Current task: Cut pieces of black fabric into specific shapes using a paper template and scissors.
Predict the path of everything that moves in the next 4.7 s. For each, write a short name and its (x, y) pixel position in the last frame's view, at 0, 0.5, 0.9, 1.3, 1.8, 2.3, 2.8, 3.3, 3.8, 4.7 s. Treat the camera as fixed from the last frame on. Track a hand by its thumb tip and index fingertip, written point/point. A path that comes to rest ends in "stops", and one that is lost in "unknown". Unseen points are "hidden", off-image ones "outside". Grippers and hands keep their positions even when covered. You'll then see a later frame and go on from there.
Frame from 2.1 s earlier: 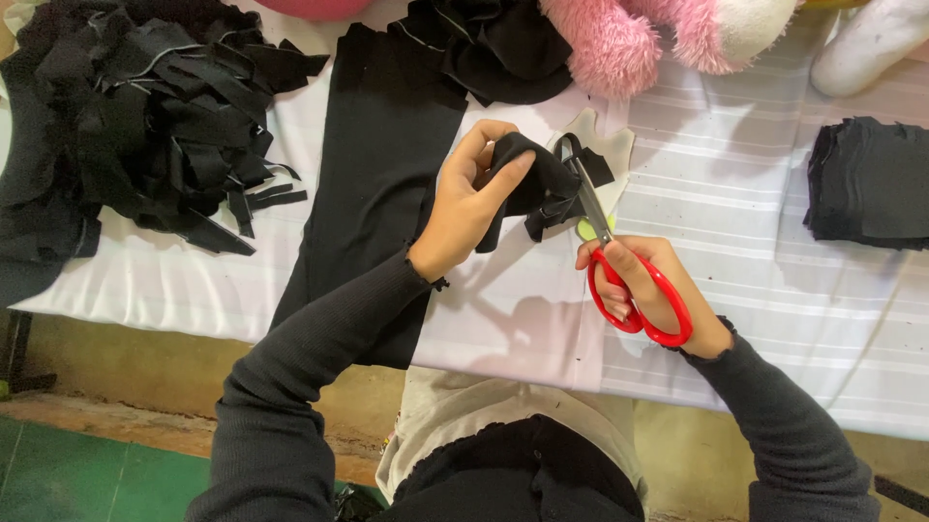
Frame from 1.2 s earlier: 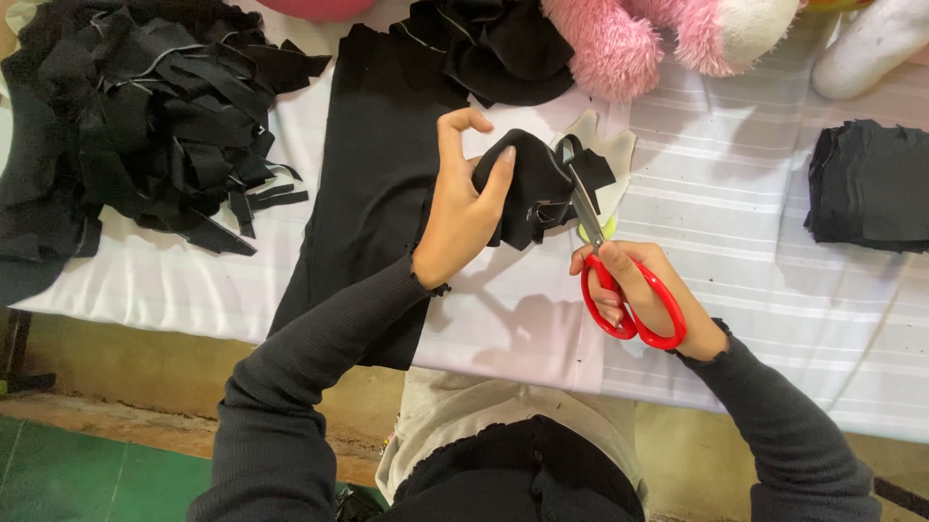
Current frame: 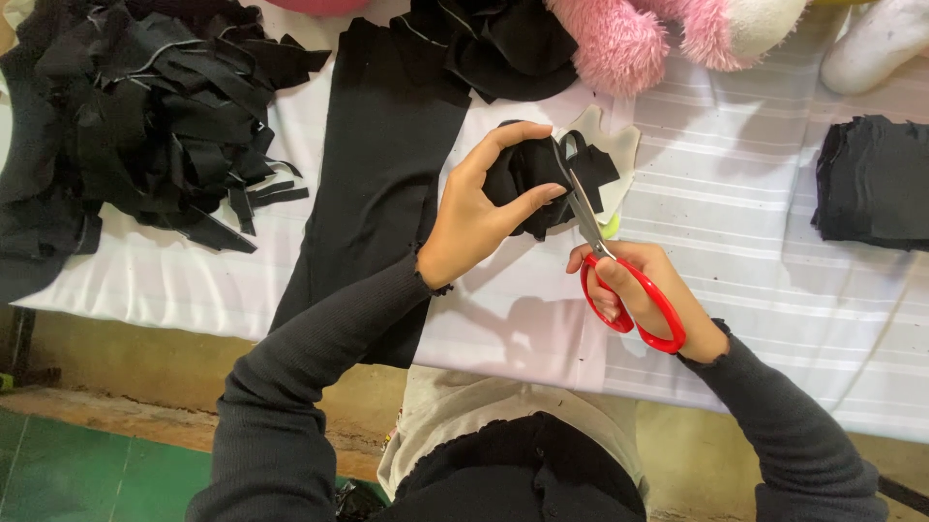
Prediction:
black fabric piece: (528, 171) (529, 172) (529, 172) (538, 183) (539, 184) (536, 178) (537, 184) (548, 195) stops
left hand: (560, 186)/(547, 126) (560, 186)/(543, 120) (559, 186)/(543, 117) (571, 205)/(562, 134) (572, 204)/(561, 131) (559, 189)/(560, 136) (559, 194)/(562, 136) (569, 212)/(572, 144) (566, 212)/(567, 139) (557, 193)/(565, 156)

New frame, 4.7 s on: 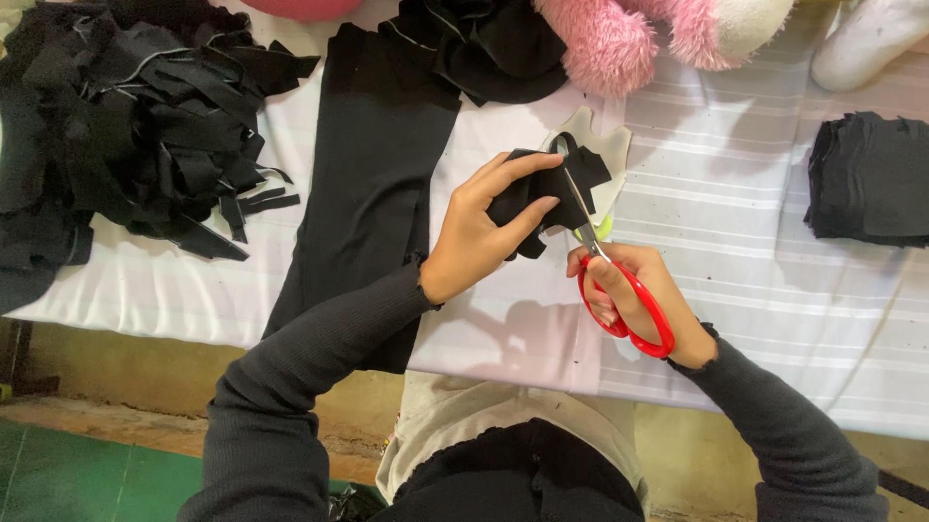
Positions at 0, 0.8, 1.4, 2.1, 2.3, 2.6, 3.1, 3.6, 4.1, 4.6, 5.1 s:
red-handled scissors: (601, 262) (602, 263) (597, 266) (599, 263) (598, 263) (594, 266) (594, 268) (592, 266) (594, 265) (615, 249) (664, 231)
black fabric piece: (539, 191) (540, 190) (542, 191) (548, 207) (543, 204) (542, 215) (540, 217) (540, 216) (543, 216) (542, 218) (577, 222)
left hand: (549, 196)/(557, 159) (555, 201)/(555, 143) (555, 202)/(553, 140) (572, 223)/(564, 140) (562, 210)/(549, 134) (561, 216)/(538, 133) (557, 213)/(525, 126) (557, 214)/(524, 125) (559, 215)/(526, 127) (560, 214)/(528, 128) (564, 236)/(578, 195)
right hand: (592, 259)/(574, 282) (592, 255)/(573, 279) (601, 266)/(560, 289) (595, 254)/(571, 295) (595, 257)/(571, 296) (588, 259)/(562, 302) (586, 264)/(566, 303) (590, 262)/(563, 295) (591, 253)/(567, 300) (588, 246)/(577, 235) (632, 220)/(627, 220)

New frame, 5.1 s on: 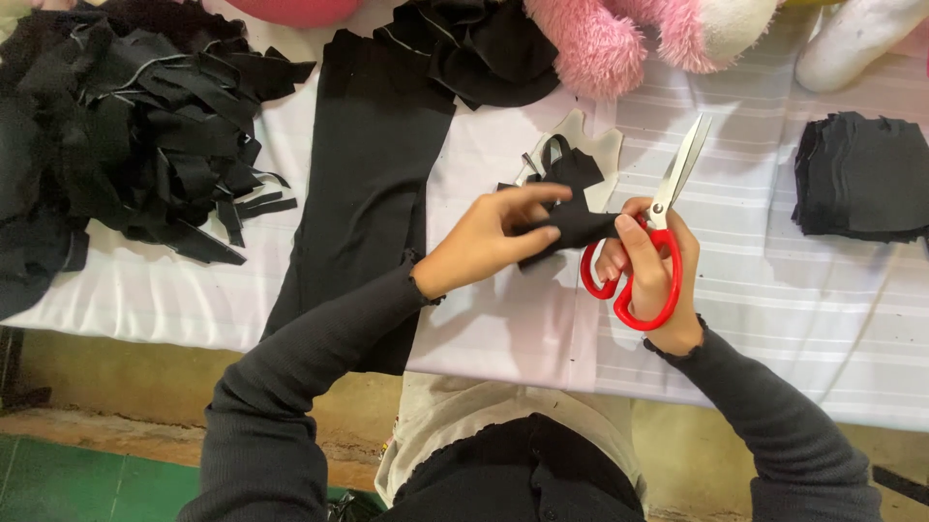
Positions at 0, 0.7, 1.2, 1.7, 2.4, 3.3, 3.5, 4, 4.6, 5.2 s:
red-handled scissors: (655, 229) (626, 240) (634, 242) (615, 248) (608, 251) (583, 266) stops
black fabric piece: (569, 222) (563, 204) (562, 242) (554, 247) (558, 231) (532, 194) (534, 192) (535, 194) stops
left hand: (557, 235)/(569, 195) (555, 231)/(571, 208) (549, 256)/(549, 249) (562, 259)/(567, 245) (550, 221)/(562, 190) (546, 203)/(549, 156) (552, 211)/(548, 149) (555, 213)/(545, 143) stops
right hand: (623, 219)/(618, 219) (600, 232)/(591, 232) (606, 235)/(608, 203) (582, 242)/(578, 228) (581, 252)/(576, 247) (585, 276)/(543, 279) (585, 274)/(542, 274) (585, 268)/(545, 273) (584, 268)/(550, 271) (579, 262)/(555, 272)

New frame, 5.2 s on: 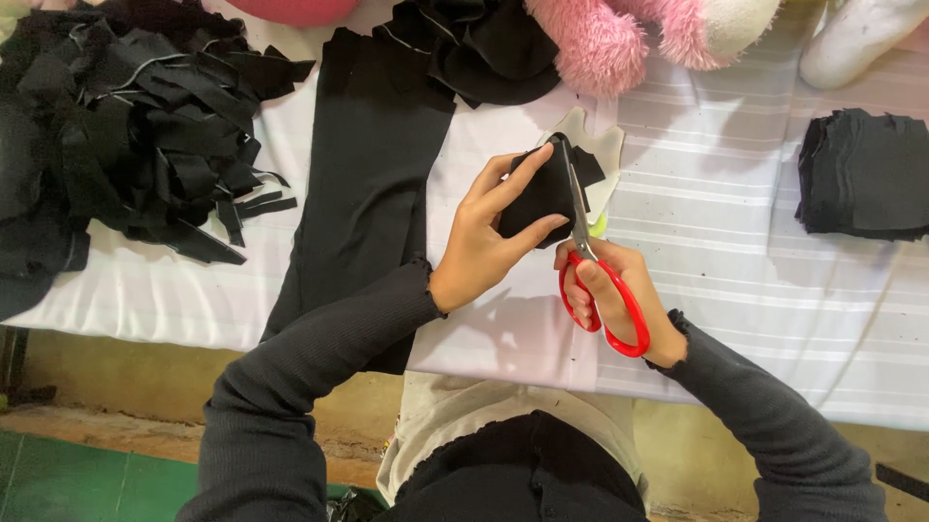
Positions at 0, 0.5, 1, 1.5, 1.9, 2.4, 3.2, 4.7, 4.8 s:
black fabric piece: (540, 196) (539, 197) (539, 197) (539, 197) (539, 197) (549, 210) (554, 214) stops
left hand: (559, 216)/(544, 144) (547, 202)/(560, 177) (549, 202)/(552, 154) (550, 202)/(550, 152) (549, 204)/(549, 153) (560, 219)/(562, 163) (565, 228)/(569, 171) stops

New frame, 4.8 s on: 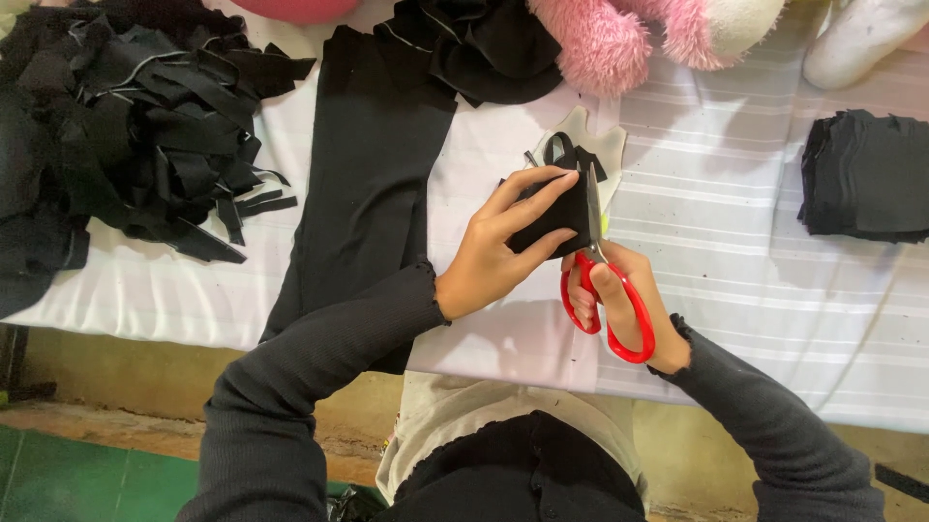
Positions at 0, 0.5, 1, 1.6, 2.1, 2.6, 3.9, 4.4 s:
red-handled scissors: (598, 265) (600, 264) (602, 264) (599, 261) (594, 258) (594, 258) (590, 232) (587, 232)
left hand: (566, 232)/(571, 173) (567, 235)/(574, 177) (569, 236)/(573, 177) (567, 233)/(572, 172) (567, 225)/(566, 165) (567, 225)/(565, 165) (557, 215)/(552, 152) (542, 207)/(536, 179)
right hand: (592, 264)/(562, 277) (592, 253)/(570, 279) (591, 252)/(568, 276) (595, 252)/(566, 276) (581, 259)/(566, 279) (581, 257)/(571, 281) (587, 247)/(591, 198) (588, 239)/(567, 228)

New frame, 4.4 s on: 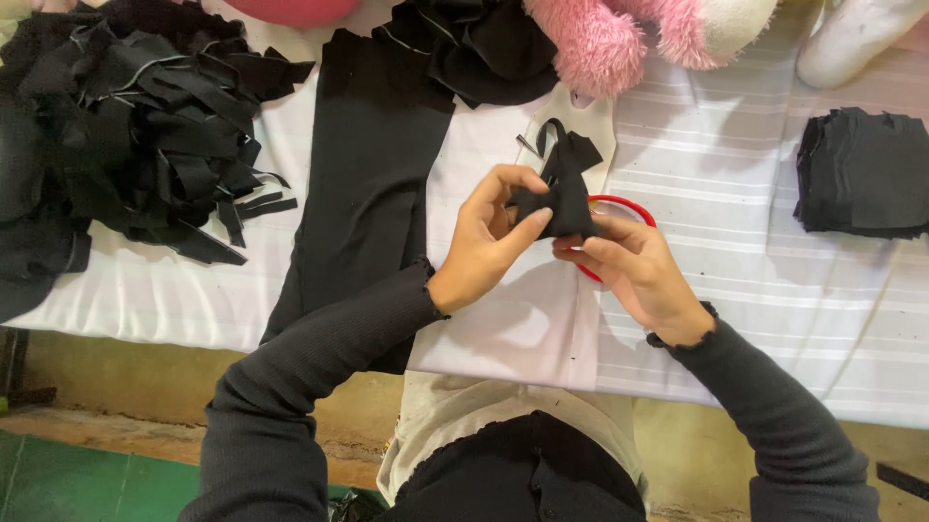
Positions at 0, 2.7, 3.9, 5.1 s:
red-handled scissors: (598, 229) (598, 229) (660, 212) (657, 211)
black fabric piece: (557, 209) (871, 171) stops
bunch of black fabric offcuts: (572, 152) (572, 152) (563, 192) (571, 181)
left hand: (542, 208)/(536, 180) (554, 265)/(570, 245) (512, 212)/(512, 219) (529, 197)/(535, 194)
right hand: (587, 240)/(567, 229) (758, 209)/(797, 149) (692, 255)/(692, 229) (607, 180)/(596, 162)

